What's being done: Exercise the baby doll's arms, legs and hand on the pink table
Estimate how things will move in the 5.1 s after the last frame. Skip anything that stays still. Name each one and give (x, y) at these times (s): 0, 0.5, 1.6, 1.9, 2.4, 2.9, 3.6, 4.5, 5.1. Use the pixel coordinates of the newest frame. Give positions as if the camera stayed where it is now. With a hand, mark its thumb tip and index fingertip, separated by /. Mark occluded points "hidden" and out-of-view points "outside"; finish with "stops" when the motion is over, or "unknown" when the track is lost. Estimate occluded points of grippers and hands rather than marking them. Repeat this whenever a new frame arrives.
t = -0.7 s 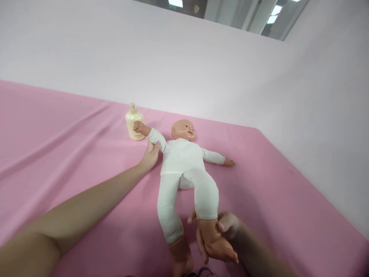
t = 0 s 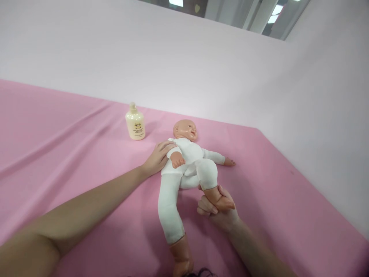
right hand: (216, 185)/(201, 190) (212, 186)/(202, 196) (218, 208)/(195, 215) (217, 197)/(199, 206) (214, 192)/(199, 202) (215, 193)/(199, 204) (216, 203)/(195, 209) (212, 187)/(200, 195) (213, 194)/(196, 202)

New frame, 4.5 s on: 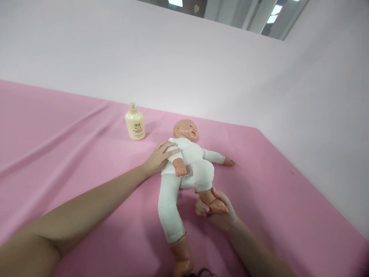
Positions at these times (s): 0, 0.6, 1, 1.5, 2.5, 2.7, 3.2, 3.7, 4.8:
left hand: (169, 154)/(180, 151) (170, 150)/(174, 143) (169, 150)/(174, 143) (167, 152)/(179, 149) (167, 153)/(179, 149) (168, 153)/(179, 149) (169, 150)/(174, 144) (167, 153)/(178, 148) (168, 152)/(178, 148)
right hand: (211, 187)/(200, 194) (212, 193)/(196, 202) (214, 196)/(196, 204) (212, 191)/(196, 199) (212, 188)/(197, 195) (212, 187)/(197, 195) (213, 192)/(196, 200) (211, 192)/(195, 200) (209, 195)/(193, 204)

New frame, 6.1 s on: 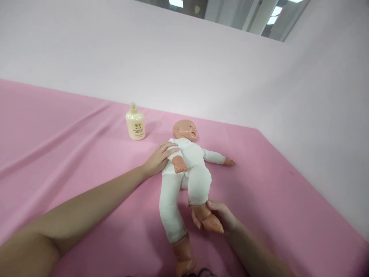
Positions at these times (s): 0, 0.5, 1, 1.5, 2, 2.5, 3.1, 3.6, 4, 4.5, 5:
right hand: (207, 201)/(190, 208) (208, 192)/(194, 201) (207, 194)/(194, 204) (209, 196)/(193, 205) (209, 192)/(194, 201) (209, 192)/(195, 201) (211, 209)/(188, 217) (207, 195)/(192, 204) (208, 200)/(189, 207) stops

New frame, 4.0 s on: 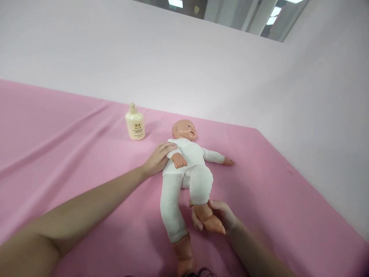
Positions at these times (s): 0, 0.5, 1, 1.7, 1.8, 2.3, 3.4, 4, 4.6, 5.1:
left hand: (169, 153)/(178, 148) (169, 152)/(177, 147) (169, 153)/(178, 149) (169, 154)/(178, 149) (170, 153)/(178, 148) (171, 150)/(175, 143) (169, 152)/(174, 145) (169, 152)/(175, 146) (168, 159)/(177, 149) (174, 161)/(178, 152)
right hand: (208, 199)/(189, 207) (209, 203)/(189, 209) (209, 200)/(190, 208) (209, 199)/(191, 207) (208, 201)/(190, 208) (210, 216)/(189, 224) (211, 202)/(189, 211) (211, 203)/(190, 211) (209, 196)/(191, 206) (208, 197)/(190, 207)

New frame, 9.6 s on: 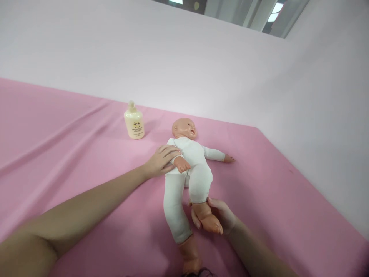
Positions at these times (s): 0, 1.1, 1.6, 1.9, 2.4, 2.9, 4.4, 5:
left hand: (175, 163)/(182, 154) (174, 163)/(182, 154) (174, 163)/(181, 154) (174, 163)/(181, 154) (175, 160)/(179, 150) (174, 157)/(177, 148) (171, 152)/(176, 143) (173, 154)/(178, 146)
right hand: (207, 195)/(188, 207) (204, 198)/(186, 209) (204, 198)/(185, 209) (204, 198)/(185, 208) (204, 199)/(186, 209) (209, 202)/(188, 214) (207, 208)/(187, 223) (208, 213)/(189, 225)

